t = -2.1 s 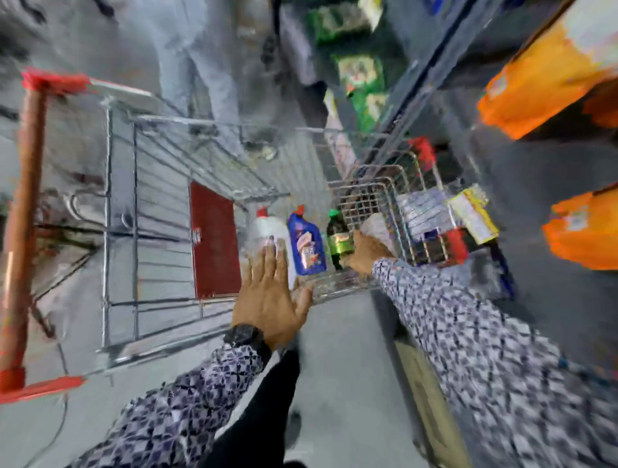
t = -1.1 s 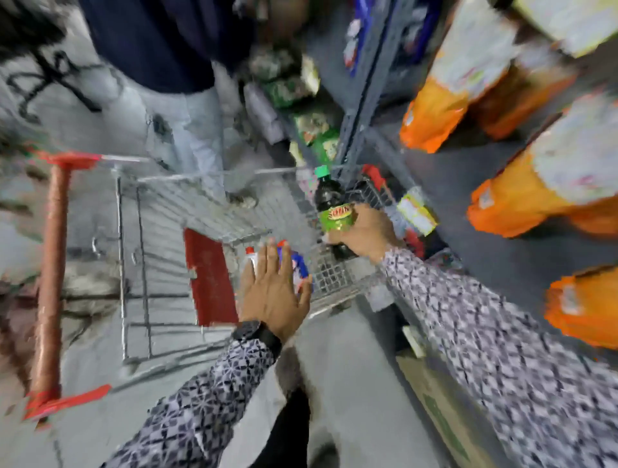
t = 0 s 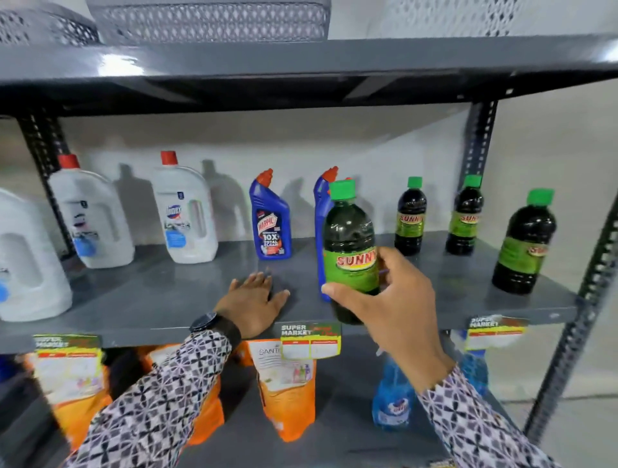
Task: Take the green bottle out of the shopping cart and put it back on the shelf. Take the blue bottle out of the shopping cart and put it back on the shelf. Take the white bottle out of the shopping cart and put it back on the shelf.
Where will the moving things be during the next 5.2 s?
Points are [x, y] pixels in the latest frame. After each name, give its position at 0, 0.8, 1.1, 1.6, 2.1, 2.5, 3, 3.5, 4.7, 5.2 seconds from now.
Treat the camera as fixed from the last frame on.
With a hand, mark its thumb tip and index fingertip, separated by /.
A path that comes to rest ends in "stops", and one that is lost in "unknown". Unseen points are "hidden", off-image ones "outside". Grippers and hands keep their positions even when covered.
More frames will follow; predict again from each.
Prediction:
dark Sunny bottle with green cap and label: [351, 255] [408, 242] stops
blue Harpic bottle with red cap: outside outside outside outside outside outside outside [320, 284] [251, 242] [260, 240]
left hand: [284, 292]/[269, 274] [275, 279]/[263, 263] [240, 389]/[222, 350] outside outside outside outside [305, 340]/[289, 286] [219, 265]/[211, 238] outside
right hand: [326, 284]/[357, 257] [396, 269]/[425, 241] [312, 360]/[310, 326] outside outside outside outside [354, 340]/[344, 297] [251, 261]/[269, 239] outside

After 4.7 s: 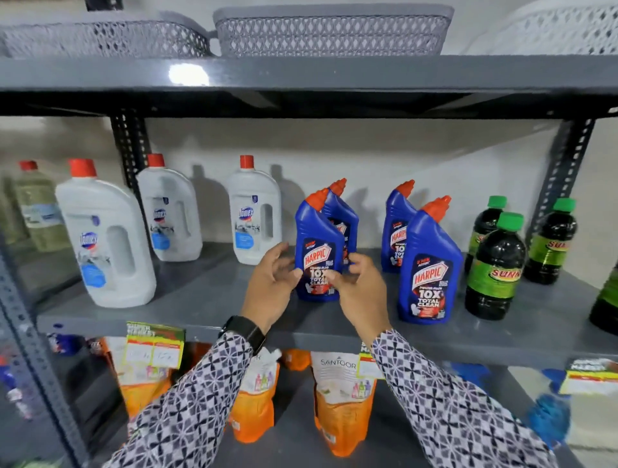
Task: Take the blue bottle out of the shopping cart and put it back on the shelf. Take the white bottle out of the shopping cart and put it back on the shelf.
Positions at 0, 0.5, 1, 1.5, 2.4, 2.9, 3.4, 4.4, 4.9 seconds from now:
white Domex bottle with red cap: hidden hidden outside outside [277, 342] [277, 269] [225, 235] [227, 241] [220, 243]
left hand: [298, 273]/[289, 245] outside outside outside [228, 355]/[246, 325] [239, 267]/[252, 252] [203, 234]/[216, 225] [204, 295]/[206, 265] [299, 303]/[289, 262]
right hand: [329, 272]/[345, 251] outside outside outside [327, 374]/[326, 351] [311, 295]/[315, 271] [251, 253]/[254, 236] [241, 299]/[250, 274] [321, 286]/[342, 250]

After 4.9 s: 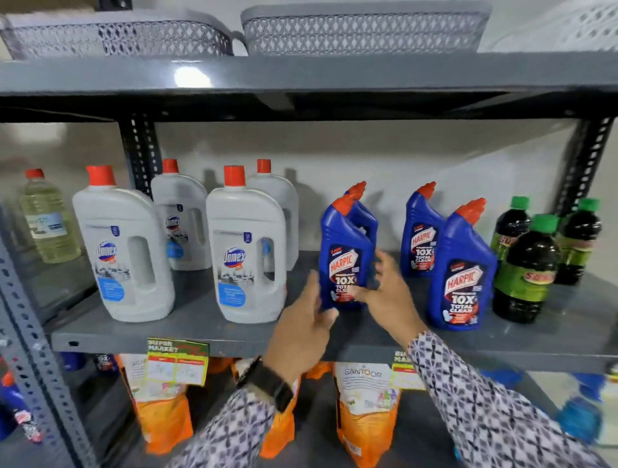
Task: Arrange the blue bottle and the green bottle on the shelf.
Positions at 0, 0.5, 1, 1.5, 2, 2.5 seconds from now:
dark Sunny bottle with green cap and label: [527, 271] [527, 271] [527, 271] [527, 271] [526, 270] [575, 280]
blue Harpic bottle with red cap: [345, 257] [367, 266] [370, 267] [375, 270] stops
left hand: [330, 312]/[316, 269] [361, 311]/[354, 281] [362, 314]/[353, 281] [432, 332]/[438, 317] [538, 295]/[520, 272] [574, 315]/[566, 283]
right hand: [349, 293]/[368, 254] [380, 312]/[389, 278] [390, 312]/[391, 287] [533, 317]/[532, 295] [541, 313]/[532, 275] [592, 327]/[586, 288]

